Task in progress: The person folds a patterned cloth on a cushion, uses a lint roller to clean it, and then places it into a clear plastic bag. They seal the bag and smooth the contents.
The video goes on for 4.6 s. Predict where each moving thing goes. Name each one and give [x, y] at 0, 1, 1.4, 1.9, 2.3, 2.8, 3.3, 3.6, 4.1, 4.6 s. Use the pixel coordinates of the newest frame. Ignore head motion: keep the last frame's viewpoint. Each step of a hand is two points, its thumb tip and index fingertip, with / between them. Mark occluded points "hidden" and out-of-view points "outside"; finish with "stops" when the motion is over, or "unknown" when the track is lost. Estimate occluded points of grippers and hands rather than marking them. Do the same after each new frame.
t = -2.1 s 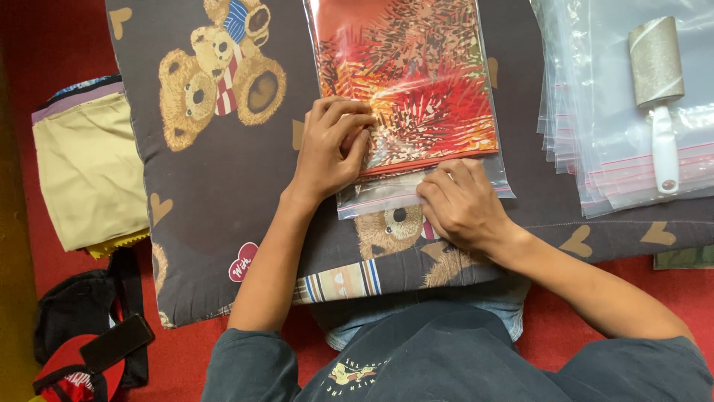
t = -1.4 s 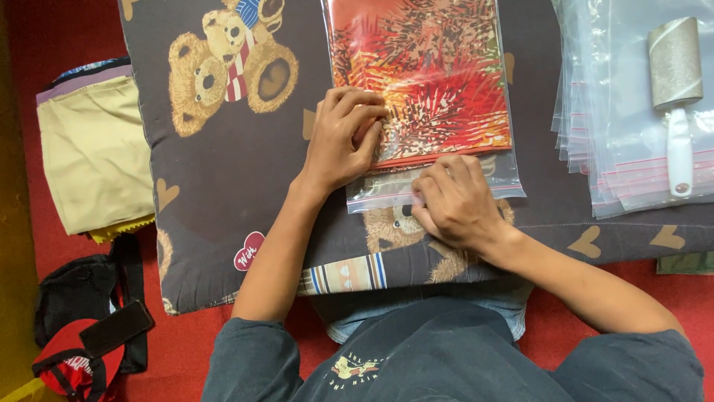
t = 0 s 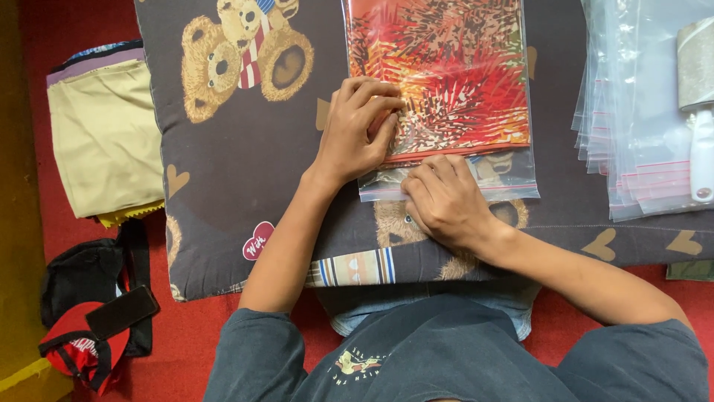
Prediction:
clear zip bag with red patterned cloth: [440, 84] [437, 83] [441, 84] [435, 82] [413, 139] [434, 142] [455, 134] [457, 147] [434, 155] [407, 155]
left hand: [396, 118]/[402, 110] [395, 115]/[401, 109] [396, 116]/[403, 110] [392, 122]/[399, 111] [394, 120]/[399, 109] [412, 120]/[431, 97] [453, 206]/[491, 200] [437, 124]/[454, 106] [414, 107]/[428, 88] [371, 176]/[365, 166]
right hand: [406, 188]/[409, 186] [389, 190]/[393, 186] [387, 194]/[390, 184] [477, 156]/[497, 129] [519, 145]/[545, 117] [534, 118]/[520, 74] [541, 124]/[549, 49] [519, 141]/[523, 56] [454, 155]/[458, 66] [400, 206]/[413, 142]

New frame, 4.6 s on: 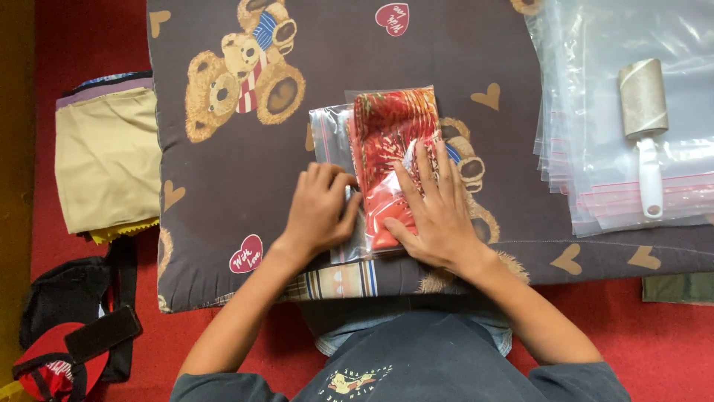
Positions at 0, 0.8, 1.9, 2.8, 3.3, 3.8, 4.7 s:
clear zip bag with red patterned cloth: [390, 173] [400, 184] [401, 180] stops
left hand: [358, 192]/[352, 183] [415, 148]/[425, 104] [414, 154]/[423, 109] [413, 156]/[422, 109] [414, 154]/[423, 108] [408, 155]/[434, 111] [334, 151]/[326, 132]
right hand: [384, 220]/[395, 161] [384, 230]/[421, 160] [383, 226]/[415, 161] [387, 227]/[417, 163] [388, 230]/[417, 165] [391, 223]/[421, 164] [366, 202]/[369, 143]

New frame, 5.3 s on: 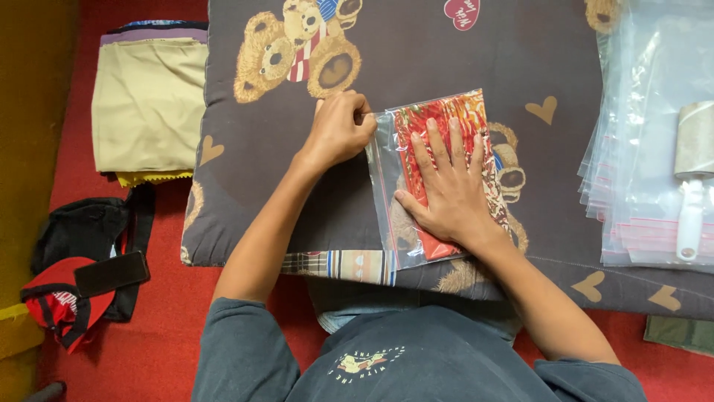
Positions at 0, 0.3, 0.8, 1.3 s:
left hand: [373, 121]/[365, 127] [376, 126]/[368, 133] [376, 133]/[361, 142] [388, 146]/[365, 152]
right hand: [396, 194]/[412, 135] [396, 194]/[412, 136] [396, 194]/[413, 135] [396, 195]/[429, 137]

